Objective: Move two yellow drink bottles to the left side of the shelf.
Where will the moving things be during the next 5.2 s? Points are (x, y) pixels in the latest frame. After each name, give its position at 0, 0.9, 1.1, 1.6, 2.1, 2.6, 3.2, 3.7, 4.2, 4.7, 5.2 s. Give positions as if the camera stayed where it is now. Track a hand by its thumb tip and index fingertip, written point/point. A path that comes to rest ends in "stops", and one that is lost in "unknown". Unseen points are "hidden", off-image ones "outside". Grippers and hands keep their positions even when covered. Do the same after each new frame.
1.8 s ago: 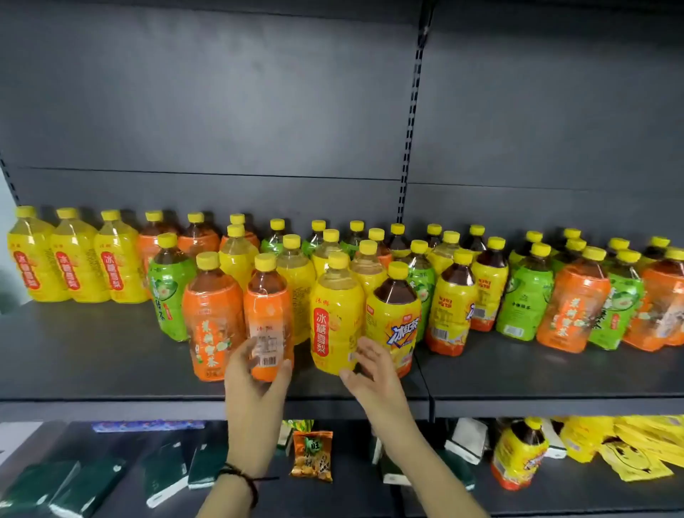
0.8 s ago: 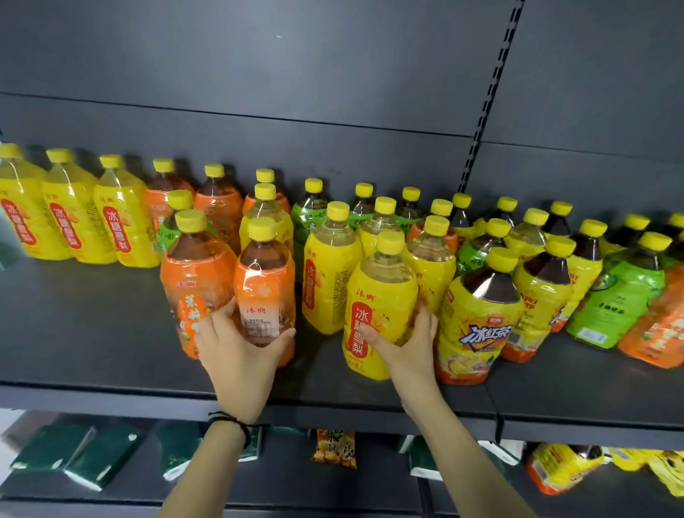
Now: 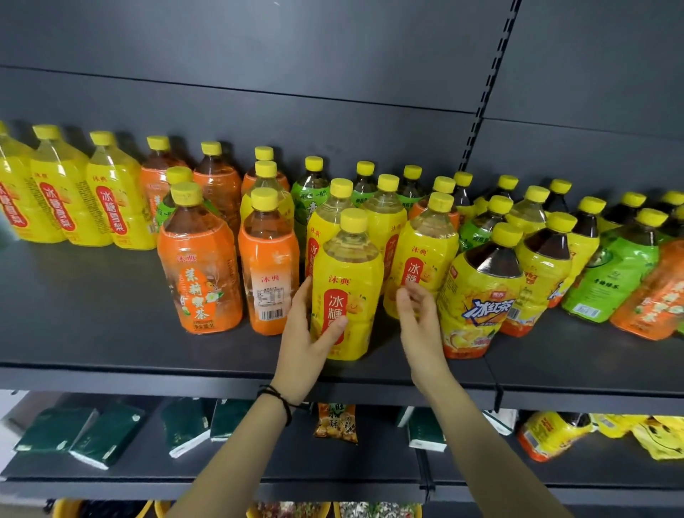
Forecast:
yellow pear drink bottle: (346, 290) (357, 287) (358, 287) (345, 319) (33, 396) outside outside outside outside stops
yellow pear drink bottle: (423, 260) (422, 261) (418, 267) (413, 302) (188, 342) outside (28, 242) (49, 215) (37, 206) (50, 209) (46, 206)
left hand: (349, 314)/(313, 276) (363, 289)/(338, 268) (365, 289)/(338, 269) (360, 323)/(299, 289) (38, 410)/outside outside outside outside outside outside outside
right hand: (395, 293)/(401, 278) (406, 269)/(443, 250) (402, 275)/(432, 258) (407, 313)/(429, 269) (167, 365)/(221, 290) outside outside/(65, 215) (11, 221)/(79, 192) outside/(64, 180) (22, 217)/(75, 202) (84, 285)/(96, 271)

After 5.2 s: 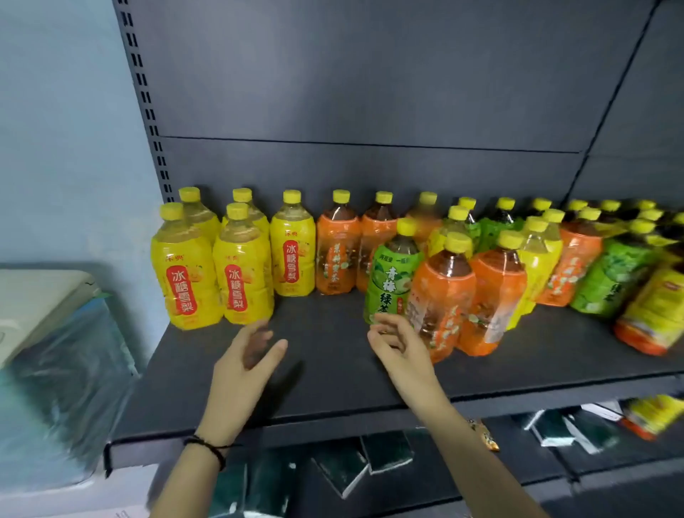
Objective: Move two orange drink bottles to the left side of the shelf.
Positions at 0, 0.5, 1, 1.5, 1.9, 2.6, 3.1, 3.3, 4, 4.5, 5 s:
orange tea bottle: (440, 301) (440, 301) (443, 300) (450, 310) (441, 324) (313, 317) (293, 298) (297, 296) (344, 278) (345, 265) (341, 266)
orange tea bottle: (494, 297) (494, 297) (502, 295) (507, 302) (495, 310) (374, 312) (349, 290) (355, 282) (398, 278) (393, 265) (392, 263)
green tea bottle: (392, 276) (392, 276) (392, 276) (392, 276) (392, 276) (392, 276) (405, 275) (424, 276) (465, 286) stops
left hand: (284, 343)/(274, 319) (467, 333)/(416, 302) (483, 313)/(415, 279) (492, 327)/(437, 300) (487, 337)/(420, 313) (346, 331)/(294, 298) (314, 307)/(272, 275) (318, 305)/(274, 276) (365, 283)/(324, 258) (361, 267)/(322, 250) (359, 273)/(320, 254)
right hand: (369, 334)/(369, 319) (511, 336)/(524, 312) (483, 310)/(516, 278) (508, 325)/(515, 282) (499, 326)/(509, 285) (370, 332)/(386, 284) (336, 302)/(355, 267) (339, 293)/(367, 257) (388, 286)/(412, 260) (389, 265)/(415, 244) (396, 283)/(413, 266)

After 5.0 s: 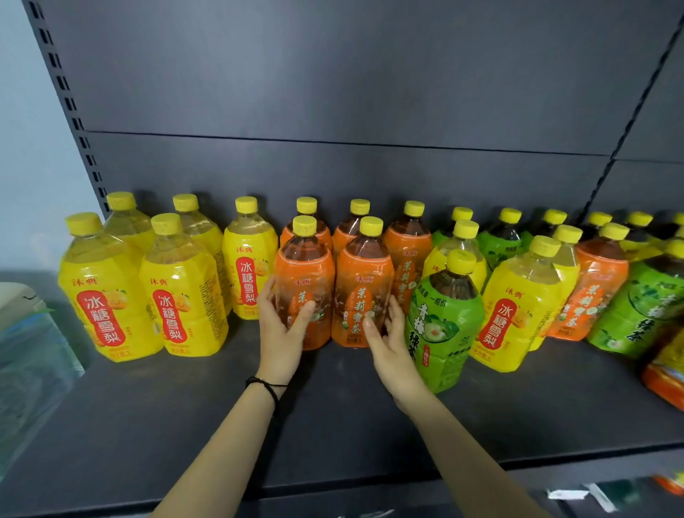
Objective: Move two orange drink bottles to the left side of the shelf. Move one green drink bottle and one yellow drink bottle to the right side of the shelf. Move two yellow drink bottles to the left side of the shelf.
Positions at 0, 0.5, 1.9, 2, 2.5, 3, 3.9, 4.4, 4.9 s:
green tea bottle: (444, 324) (444, 324) (585, 358) (597, 360) (656, 342) (673, 331) (651, 337) stops
yellow-labelled iced tea bottle: (668, 374) (668, 374) (668, 374) (668, 374) outside outside outside stops
yellow pear drink bottle: (449, 260) (449, 260) (449, 260) (449, 260) (449, 260) (449, 260) (449, 260) (455, 286) (470, 299)
yellow pear drink bottle: (516, 307) (516, 307) (516, 307) (516, 307) (516, 307) (516, 307) (516, 307) (514, 305) (530, 312)
left hand: (316, 300)/(274, 274) (339, 343)/(339, 340) (639, 376)/(560, 323) (661, 383)/(567, 327) outside/(649, 317) outside/(666, 302) (484, 328)/(450, 307) (448, 296)/(415, 269) (492, 316)/(431, 290)
right hand: (361, 314)/(389, 290) (427, 349)/(468, 331) outside outside outside outside (557, 349)/(559, 312) (494, 335)/(535, 296) (536, 346)/(542, 299)

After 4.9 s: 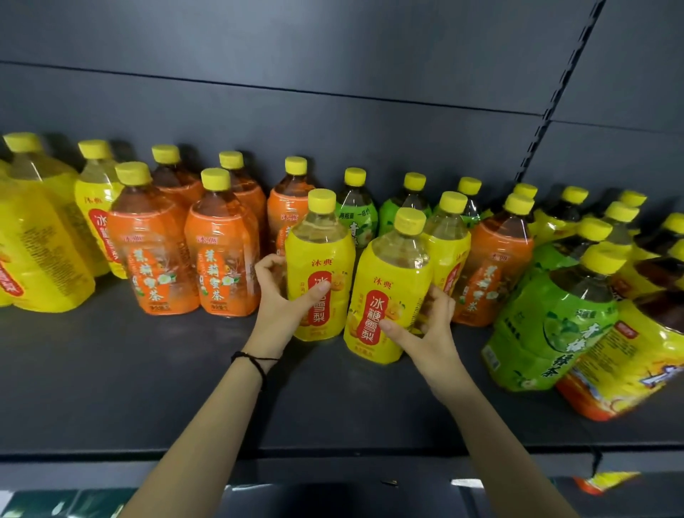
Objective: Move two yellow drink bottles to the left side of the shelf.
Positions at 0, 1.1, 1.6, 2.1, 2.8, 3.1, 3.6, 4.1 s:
yellow pear drink bottle: (320, 269) (131, 426) outside outside outside outside outside outside
yellow pear drink bottle: (388, 288) (268, 369) outside (4, 294) (79, 251) (99, 242) (104, 241) (110, 259)
left hand: (335, 290)/(293, 258) (144, 455)/(64, 385) outside outside outside outside outside outside
right hand: (377, 326)/(416, 276) (256, 416)/(315, 300) outside/(6, 314) outside/(60, 253) (37, 264)/(112, 240) (59, 247)/(132, 230) (68, 258)/(123, 244) (64, 302)/(70, 299)

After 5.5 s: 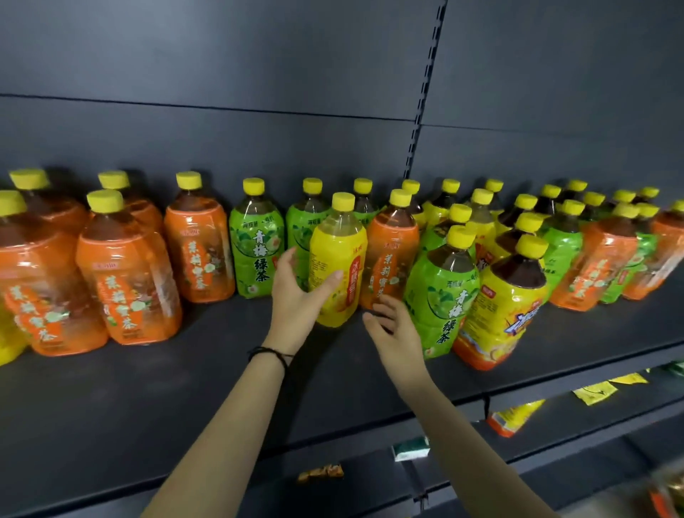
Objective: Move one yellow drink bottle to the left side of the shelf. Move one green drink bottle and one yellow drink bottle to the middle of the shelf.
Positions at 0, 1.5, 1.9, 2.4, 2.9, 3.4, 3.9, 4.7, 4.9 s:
green tea bottle: (440, 296) (440, 296) (440, 296) (440, 296) (440, 296) (440, 296) (440, 296) (440, 296) (425, 293)
yellow pear drink bottle: (337, 262) (214, 343) (26, 364) outside outside outside outside stops
left hand: (342, 273)/(298, 244) (224, 386)/(174, 324) (17, 420)/outside outside outside outside outside (415, 369)/(383, 334) (464, 335)/(412, 292)
right hand: (363, 315)/(376, 294) (219, 372)/(232, 305) (9, 388)/(66, 330) (58, 424)/(60, 396) (62, 424)/(63, 397) (62, 426)/(60, 399) (123, 398)/(117, 386) (480, 352)/(486, 335) (494, 338)/(513, 326)

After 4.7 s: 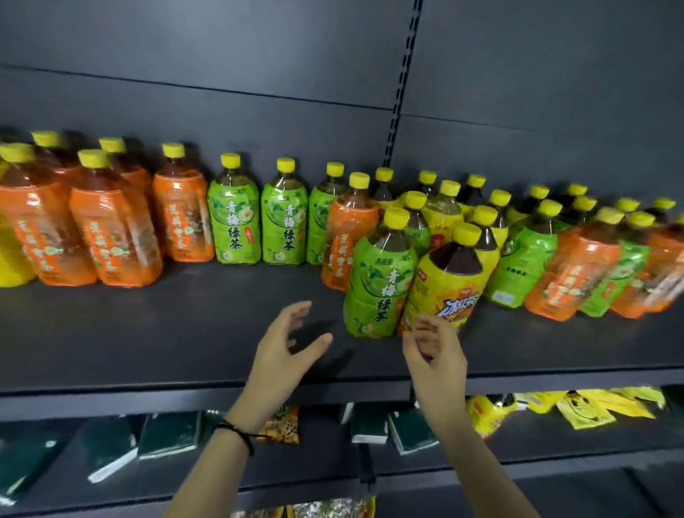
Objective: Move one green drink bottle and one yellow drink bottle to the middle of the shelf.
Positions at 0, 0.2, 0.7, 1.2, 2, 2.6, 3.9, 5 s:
green tea bottle: (379, 278) (380, 276) (364, 280) (304, 280) (278, 284) (292, 280) (201, 290) (238, 242)
yellow-labelled iced tea bottle: (442, 286) (442, 286) (446, 290) (445, 291) (351, 257) stops
green tea bottle: (416, 226) (416, 226) (416, 226) (416, 226) (416, 226) (405, 247) (284, 303) (241, 213)
left hand: (330, 335)/(314, 301) (382, 310)/(350, 268) (383, 297)/(349, 252) (329, 298)/(290, 253) (300, 306)/(263, 260) (310, 300)/(274, 256) (211, 313)/(172, 270) (236, 248)/(207, 219)
right hand: (406, 332)/(413, 316) (424, 322)/(444, 312) (419, 316)/(462, 282) (414, 315)/(461, 287) (359, 280)/(390, 263) (388, 258)/(433, 242) (301, 321)/(341, 256) (276, 245)/(310, 208)

